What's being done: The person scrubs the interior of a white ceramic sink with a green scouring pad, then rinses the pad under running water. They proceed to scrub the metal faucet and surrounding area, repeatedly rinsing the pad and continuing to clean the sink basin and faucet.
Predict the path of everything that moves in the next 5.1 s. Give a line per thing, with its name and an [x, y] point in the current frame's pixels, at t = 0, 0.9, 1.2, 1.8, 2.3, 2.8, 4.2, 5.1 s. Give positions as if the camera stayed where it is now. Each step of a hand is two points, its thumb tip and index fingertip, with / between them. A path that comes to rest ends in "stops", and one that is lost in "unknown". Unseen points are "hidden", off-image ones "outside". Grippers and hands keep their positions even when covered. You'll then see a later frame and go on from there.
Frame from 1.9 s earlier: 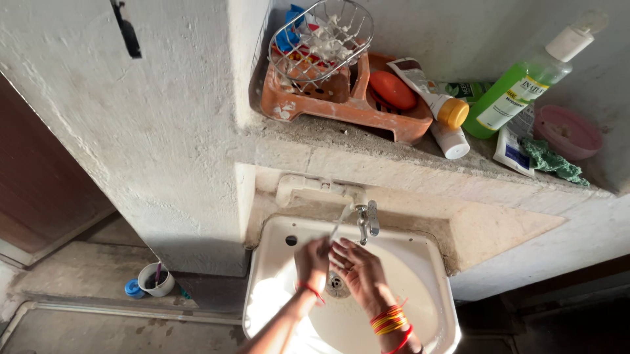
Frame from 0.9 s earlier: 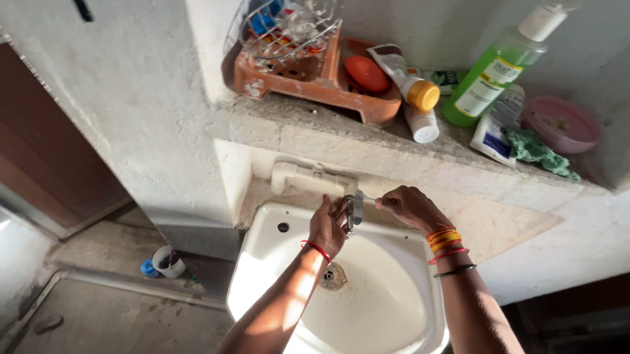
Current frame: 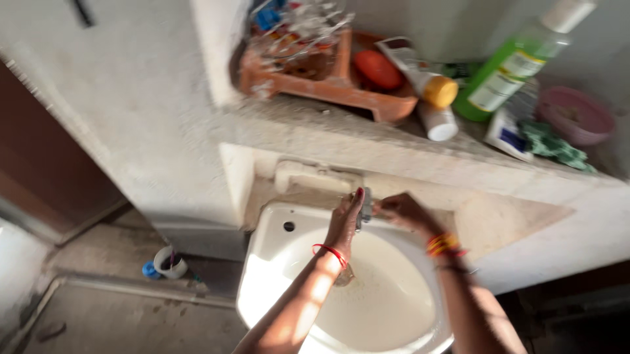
white toothbrush: [386, 209] [378, 231] [385, 218] [377, 214] [377, 219] [387, 217] [390, 240] [328, 255]
left hand: [360, 192]/[368, 198] [373, 202]/[372, 198] [374, 200]/[373, 199] [371, 201]/[375, 203] [378, 202]/[378, 204] [378, 203]/[378, 205] [377, 200]/[382, 201] [337, 221]/[338, 212]
right hand: [375, 208]/[378, 214] [380, 219]/[366, 226] [382, 210]/[370, 216] [379, 212]/[367, 220] [377, 215]/[366, 224] [384, 213]/[387, 229] [382, 219]/[378, 229] [360, 241]/[352, 240]

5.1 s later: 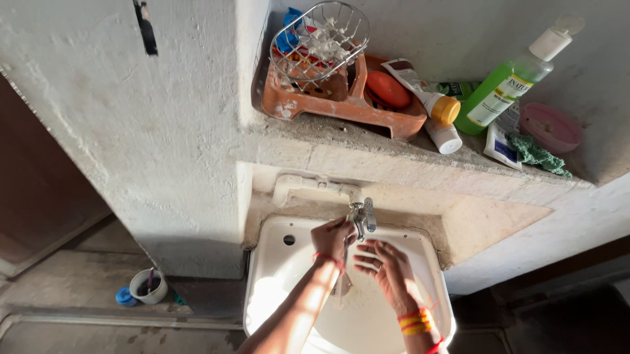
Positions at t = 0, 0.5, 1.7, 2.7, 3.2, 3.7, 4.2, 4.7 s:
white toothbrush: [343, 258] [344, 267] [337, 285] [345, 255] [354, 243] [350, 242] [349, 272] [345, 221]
left hand: [349, 224]/[348, 216] [353, 230]/[354, 225] [344, 249]/[344, 243] [353, 216]/[354, 210] [363, 207]/[359, 196] [363, 209]/[360, 200] [353, 237]/[351, 228] [365, 204]/[365, 195]
right hand: [379, 242]/[367, 242] [373, 218]/[366, 211] [377, 210]/[371, 205] [408, 213]/[414, 232] [464, 260]/[463, 260] [416, 204]/[421, 195] [403, 216]/[399, 212] [390, 196]/[375, 210]

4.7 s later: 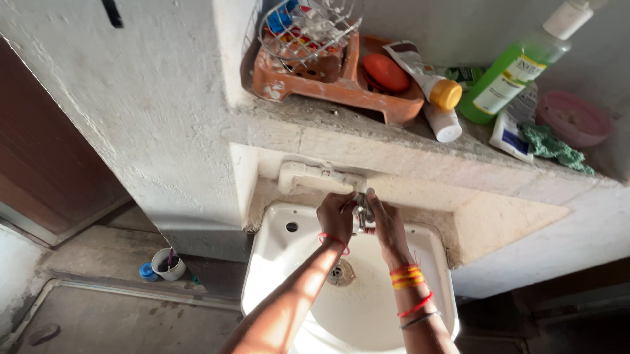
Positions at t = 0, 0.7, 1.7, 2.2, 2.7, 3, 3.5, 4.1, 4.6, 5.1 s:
white toothbrush: [333, 216] [318, 211] [390, 249] [389, 210] [387, 188] [387, 189] [390, 190] [386, 183] [386, 213] [386, 220]
left hand: [353, 200]/[354, 191] [350, 198]/[352, 189] [351, 204]/[361, 208] [350, 197]/[363, 209] [350, 196]/[364, 210] [350, 197]/[363, 211] [352, 199]/[363, 211] [351, 197]/[360, 210] [350, 198]/[363, 211] [359, 206]/[356, 216]
right hand: [373, 192]/[360, 206] [371, 192]/[358, 203] [381, 239]/[377, 243] [378, 202]/[372, 193] [377, 187]/[374, 183] [376, 187]/[370, 179] [377, 191]/[367, 185] [371, 184]/[363, 181] [375, 198]/[370, 197] [371, 205]/[374, 208]

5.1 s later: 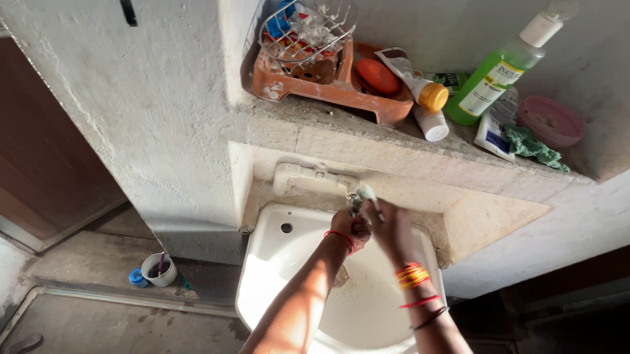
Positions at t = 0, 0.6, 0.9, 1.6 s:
white toothbrush: [382, 218] [358, 232] [370, 267] [375, 246]
left hand: [356, 207]/[352, 217] [350, 228]/[354, 231] [334, 213]/[355, 225] [348, 210]/[360, 210]
right hand: [367, 203]/[370, 207] [348, 209]/[345, 214] [364, 232]/[358, 245] [368, 234]/[366, 235]

